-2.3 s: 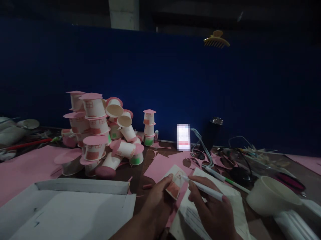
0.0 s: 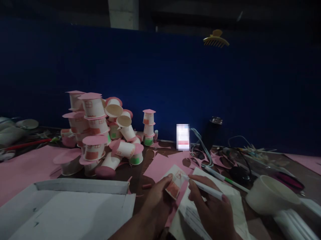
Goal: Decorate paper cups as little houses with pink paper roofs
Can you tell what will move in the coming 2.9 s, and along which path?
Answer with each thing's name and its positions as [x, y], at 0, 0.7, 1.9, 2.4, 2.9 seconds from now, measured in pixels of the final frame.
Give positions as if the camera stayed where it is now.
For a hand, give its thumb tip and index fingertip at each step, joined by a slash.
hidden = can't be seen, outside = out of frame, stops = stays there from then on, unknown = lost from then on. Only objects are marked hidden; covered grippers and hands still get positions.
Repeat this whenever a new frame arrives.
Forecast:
paper cup with drawn pink door and windows: [176, 184] [175, 184] [173, 177] [180, 169] hidden
white marker with pink end: [206, 189] [203, 189] [191, 183] [195, 180] [213, 189]
left hand: [174, 174]/[182, 176] [173, 174]/[179, 176] [163, 165]/[180, 169] [182, 182]/[182, 179] unknown
right hand: [192, 183]/[189, 179] [189, 185]/[186, 181] [183, 185]/[178, 170] [185, 175]/[187, 168] [201, 183]/[197, 173]

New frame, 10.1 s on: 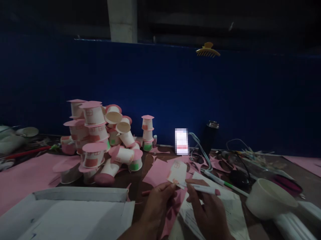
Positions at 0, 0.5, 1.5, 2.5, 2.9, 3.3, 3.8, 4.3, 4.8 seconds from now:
white marker with pink end: [199, 188] [201, 187] [205, 188] [201, 186] [200, 187] [209, 188] [201, 188] [202, 188] [203, 193]

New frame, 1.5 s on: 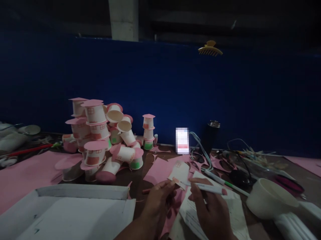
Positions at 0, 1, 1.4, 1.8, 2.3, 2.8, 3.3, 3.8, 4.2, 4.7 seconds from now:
paper cup with drawn pink door and windows: [179, 173] [179, 173] [179, 173] [178, 172] [178, 172] [178, 172] [178, 171] [177, 173] [176, 171] [175, 165]
white marker with pink end: [206, 187] [202, 184] [200, 186] [210, 187] [202, 187] [203, 187] [204, 192] [198, 190] [209, 194] [206, 182]
left hand: [177, 181]/[176, 185] [177, 180]/[177, 184] [178, 181]/[177, 185] [177, 180]/[175, 184] [176, 180]/[175, 183] [176, 179]/[174, 183] [178, 181]/[177, 191] [182, 182]/[179, 192] [179, 181]/[177, 190] [174, 178]/[171, 177]
right hand: [193, 186]/[189, 182] [192, 185]/[189, 181] [190, 187]/[187, 183] [197, 186]/[192, 182] [192, 187]/[188, 183] [195, 187]/[190, 182] [191, 190]/[187, 182] [189, 189]/[185, 184] [196, 189]/[192, 179] [197, 173]/[196, 169]

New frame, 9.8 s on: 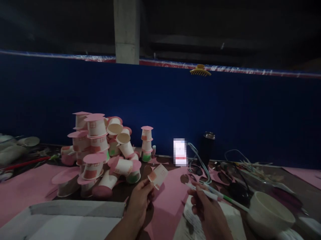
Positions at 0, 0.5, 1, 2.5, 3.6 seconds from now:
white marker with pink end: [205, 192] [201, 192] [199, 194] [188, 197] [182, 184]
pink marker cap: hidden hidden hidden [169, 204] [174, 195]
left hand: [157, 183]/[154, 180] [150, 185]/[147, 179] [138, 207]/[142, 205] [169, 205]/[171, 207] [171, 197]/[172, 198]
right hand: [196, 186]/[194, 183] [193, 186]/[190, 184] [190, 188]/[187, 186] [179, 195]/[179, 207] [182, 200]/[176, 198]

